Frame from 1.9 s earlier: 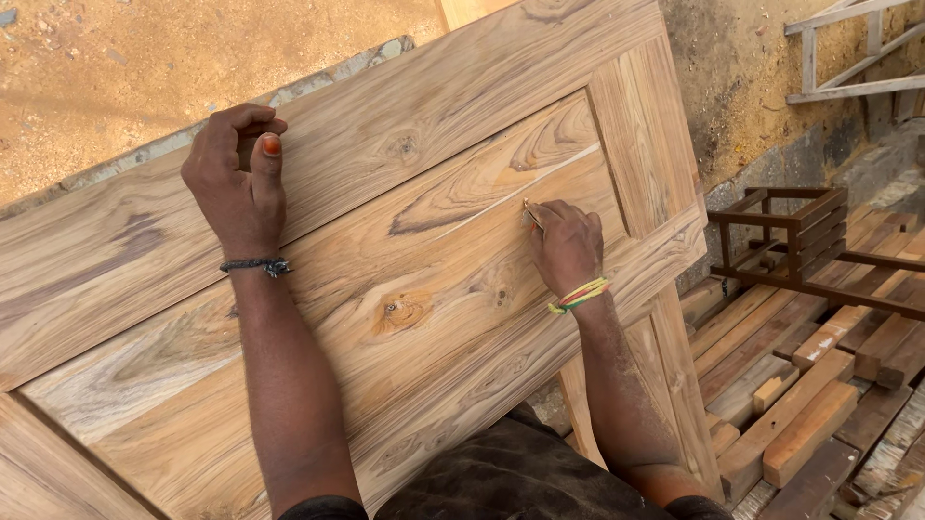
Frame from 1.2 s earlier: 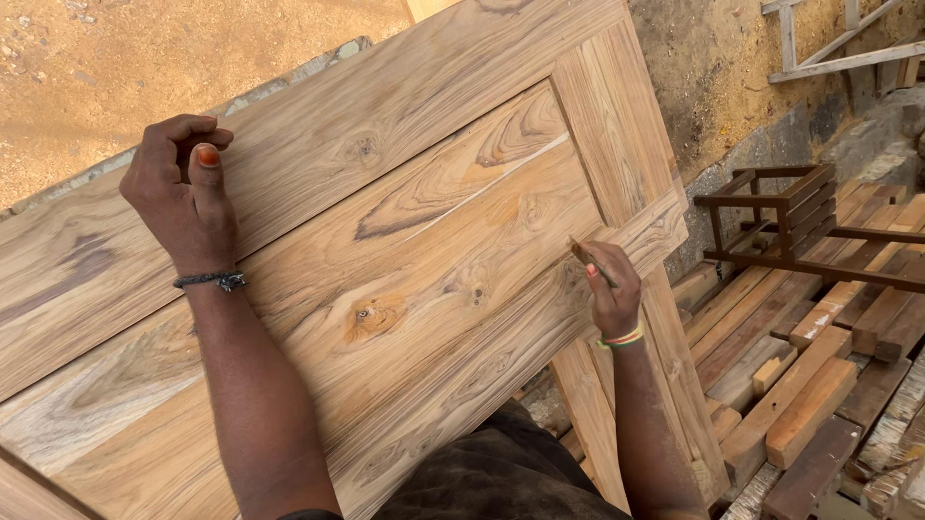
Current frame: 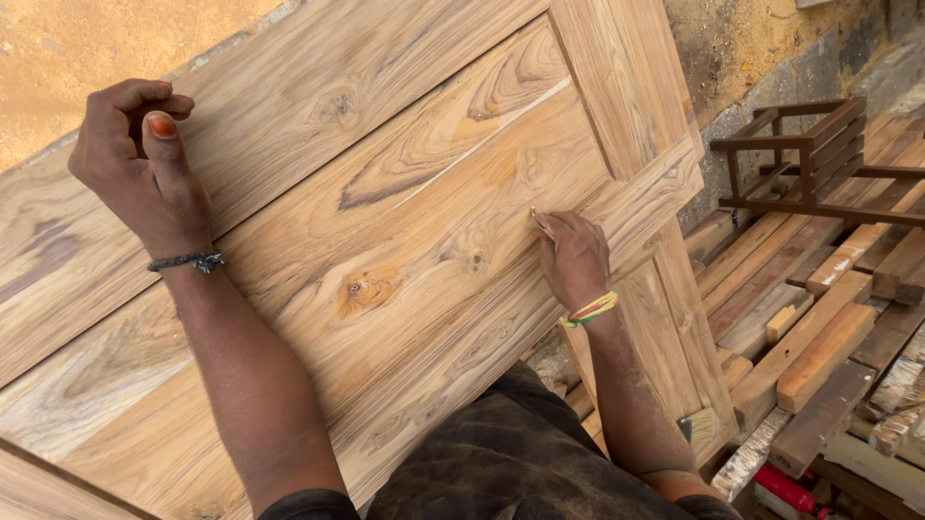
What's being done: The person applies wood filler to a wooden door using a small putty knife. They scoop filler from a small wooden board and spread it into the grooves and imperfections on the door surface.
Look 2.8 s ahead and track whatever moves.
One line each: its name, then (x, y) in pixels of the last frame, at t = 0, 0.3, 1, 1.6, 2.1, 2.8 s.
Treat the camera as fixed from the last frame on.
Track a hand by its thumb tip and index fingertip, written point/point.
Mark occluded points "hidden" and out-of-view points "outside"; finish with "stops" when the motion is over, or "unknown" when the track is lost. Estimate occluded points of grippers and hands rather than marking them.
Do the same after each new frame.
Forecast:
small putty knife: (542, 224) (517, 253) (541, 258) (491, 303) (490, 255) (526, 239)
left hand: (162, 124)/(170, 100) (161, 123)/(173, 104) (171, 92)/(187, 66) (182, 92)/(197, 68) (169, 120)/(183, 96) (153, 120)/(178, 95)
right hand: (545, 241)/(539, 215) (533, 252)/(524, 234) (541, 257)/(536, 238) (502, 308)/(488, 283) (494, 270)/(490, 243) (525, 253)/(518, 231)

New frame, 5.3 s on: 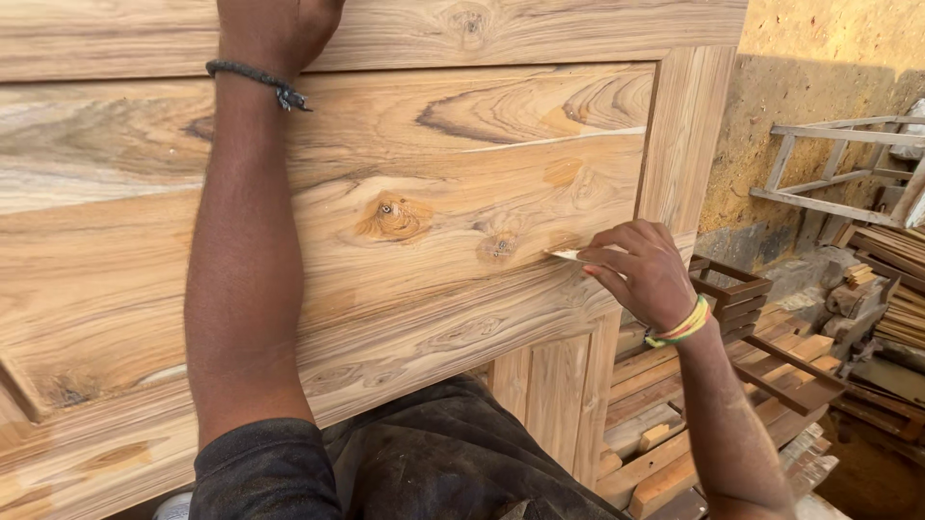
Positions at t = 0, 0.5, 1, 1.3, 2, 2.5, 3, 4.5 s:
small putty knife: (569, 256) (550, 216) (494, 236) (482, 249) (471, 226) (551, 208) (587, 275) (475, 377)
right hand: (587, 266)/(581, 254) (555, 216)/(563, 209) (492, 241)/(496, 224) (482, 249)/(487, 235) (466, 231)/(470, 218) (553, 214)/(540, 202) (590, 275)/(585, 262) (461, 367)/(461, 348)

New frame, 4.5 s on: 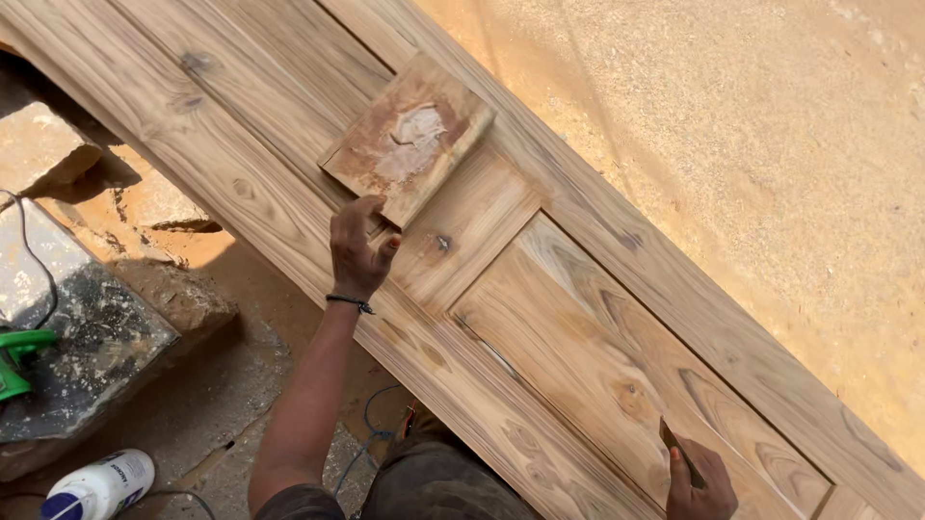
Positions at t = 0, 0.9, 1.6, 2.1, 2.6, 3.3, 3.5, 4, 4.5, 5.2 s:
small putty knife: (676, 448) (356, 78) (564, 244) (717, 497) outside (775, 496) (757, 489) (751, 506) outside outside
left hand: (398, 235)/(377, 199) (315, 187)/(254, 119) (262, 227)/(201, 194) (519, 372)/(499, 320) (691, 315)/(673, 271) (658, 308)/(640, 279) (659, 307)/(637, 280) (663, 305)/(634, 281) (647, 311)/(626, 288) (610, 296)/(598, 269)
right hand: (672, 435)/(675, 427) (365, 85)/(347, 75) (563, 249)/(557, 235) (715, 510)/(723, 493) outside/(776, 517) (769, 501)/(773, 492) (754, 497)/(761, 486) (751, 512)/(753, 491) outside/(750, 509) outside/(762, 519)

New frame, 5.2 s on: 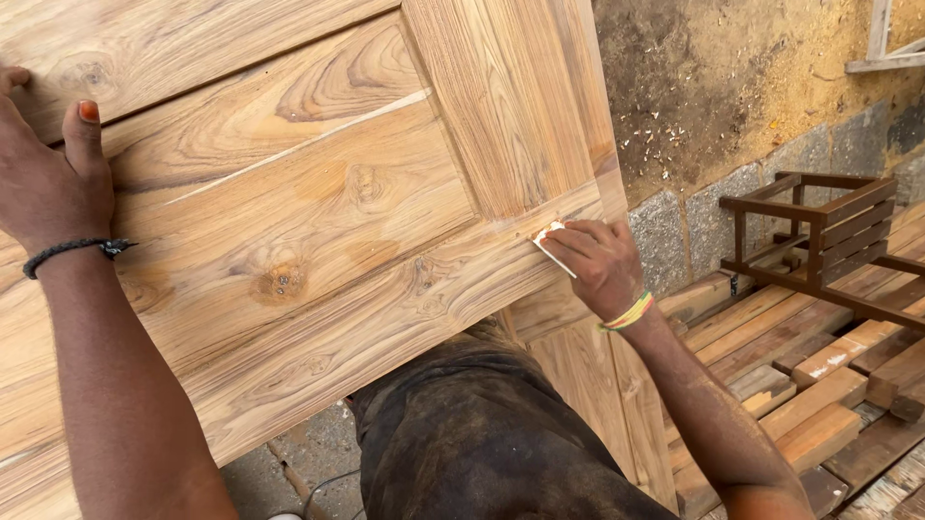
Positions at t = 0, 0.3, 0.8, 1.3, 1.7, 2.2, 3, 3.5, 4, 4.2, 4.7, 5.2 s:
small putty knife: (552, 250) (560, 242) (567, 218) (566, 203) (576, 212) (598, 197) (573, 175) (586, 199) (553, 146) (500, 186) (537, 137) (431, 266)
left hand: (94, 128)/(26, 100) (101, 121)/(40, 99) (80, 136)/(15, 111) (61, 144)/outside (68, 161)/(11, 144) (50, 147)/outside (99, 117)/(32, 89) (91, 101)/(37, 87) (65, 85)/(0, 68) (41, 78)/outside (67, 100)/outside (39, 108)/outside
right hand: (563, 237)/(541, 229) (577, 239)/(549, 226) (585, 221)/(561, 207) (580, 213)/(563, 196) (587, 221)/(568, 203) (598, 202)/(586, 185) (582, 175)/(561, 165) (593, 208)/(571, 195) (559, 153)/(549, 136) (504, 193)/(493, 180) (538, 146)/(530, 123) (432, 268)/(427, 249)

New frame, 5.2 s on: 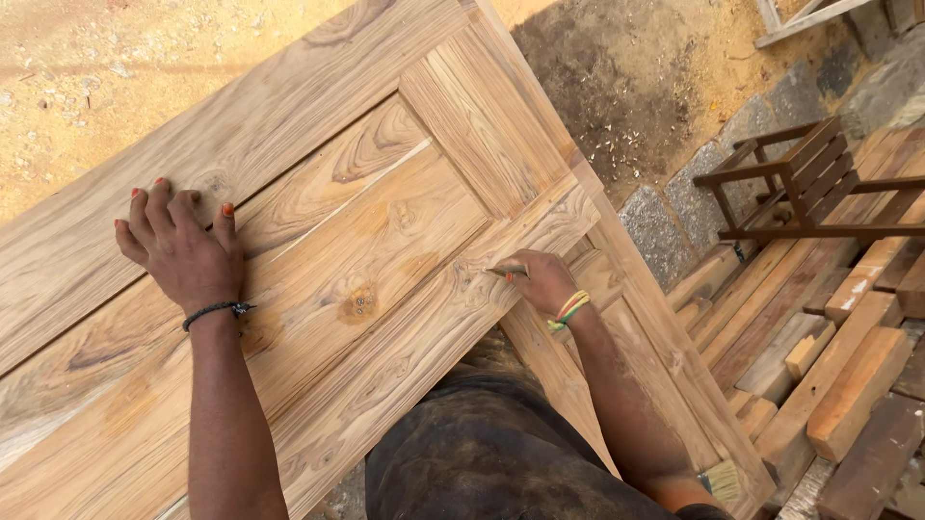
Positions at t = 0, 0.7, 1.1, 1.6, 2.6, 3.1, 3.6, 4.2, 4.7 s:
small putty knife: (507, 270) (536, 229) (533, 225) (447, 226) (459, 255) (548, 240) (530, 247) (550, 236) (561, 242)
left hand: (226, 209)/(193, 205) (222, 220)/(181, 216) (192, 229)/(150, 229) (146, 226)/(89, 222) (124, 212)/(69, 211) (164, 200)/(133, 196) (179, 224)/(158, 228) (171, 231)/(153, 236) (177, 242)/(155, 245)
right hand: (509, 271)/(501, 258) (541, 240)/(533, 221) (536, 232)/(529, 217) (456, 242)/(448, 231) (469, 262)/(459, 256) (553, 233)/(542, 219) (539, 246)/(524, 243) (559, 236)/(542, 231) (566, 248)/(554, 237)

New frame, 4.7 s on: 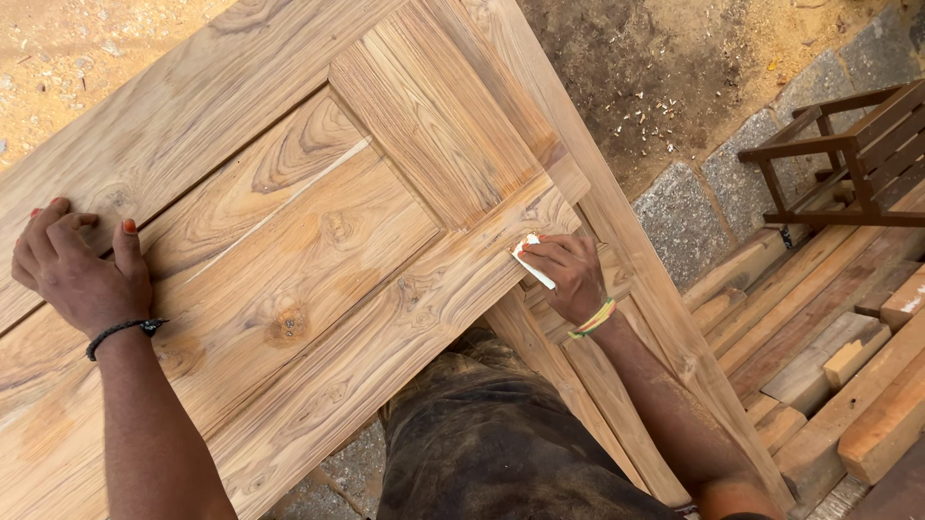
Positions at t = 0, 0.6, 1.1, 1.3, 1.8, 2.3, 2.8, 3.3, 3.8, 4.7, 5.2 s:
small putty knife: (530, 261) (510, 288) (531, 200) (495, 235) (504, 276) (520, 264) (526, 237) (467, 284) (464, 287) (454, 204) (394, 273)
left hand: (124, 246)/(100, 249) (116, 241)/(94, 243) (114, 238)/(90, 239) (111, 241)/(89, 242) (121, 240)/(100, 242) (141, 238)/(118, 242) (105, 241)/(80, 239) (80, 252)/(56, 253) (69, 279)/(42, 284) (13, 264)/outside (26, 254)/outside
right hand: (537, 268)/(521, 255) (517, 299)/(507, 279) (533, 211)/(534, 196) (498, 248)/(501, 230) (501, 278)/(494, 265) (522, 263)/(518, 244) (529, 247)/(524, 228) (476, 299)/(465, 274) (473, 298)/(467, 272) (456, 213)/(454, 196) (407, 287)/(394, 266)

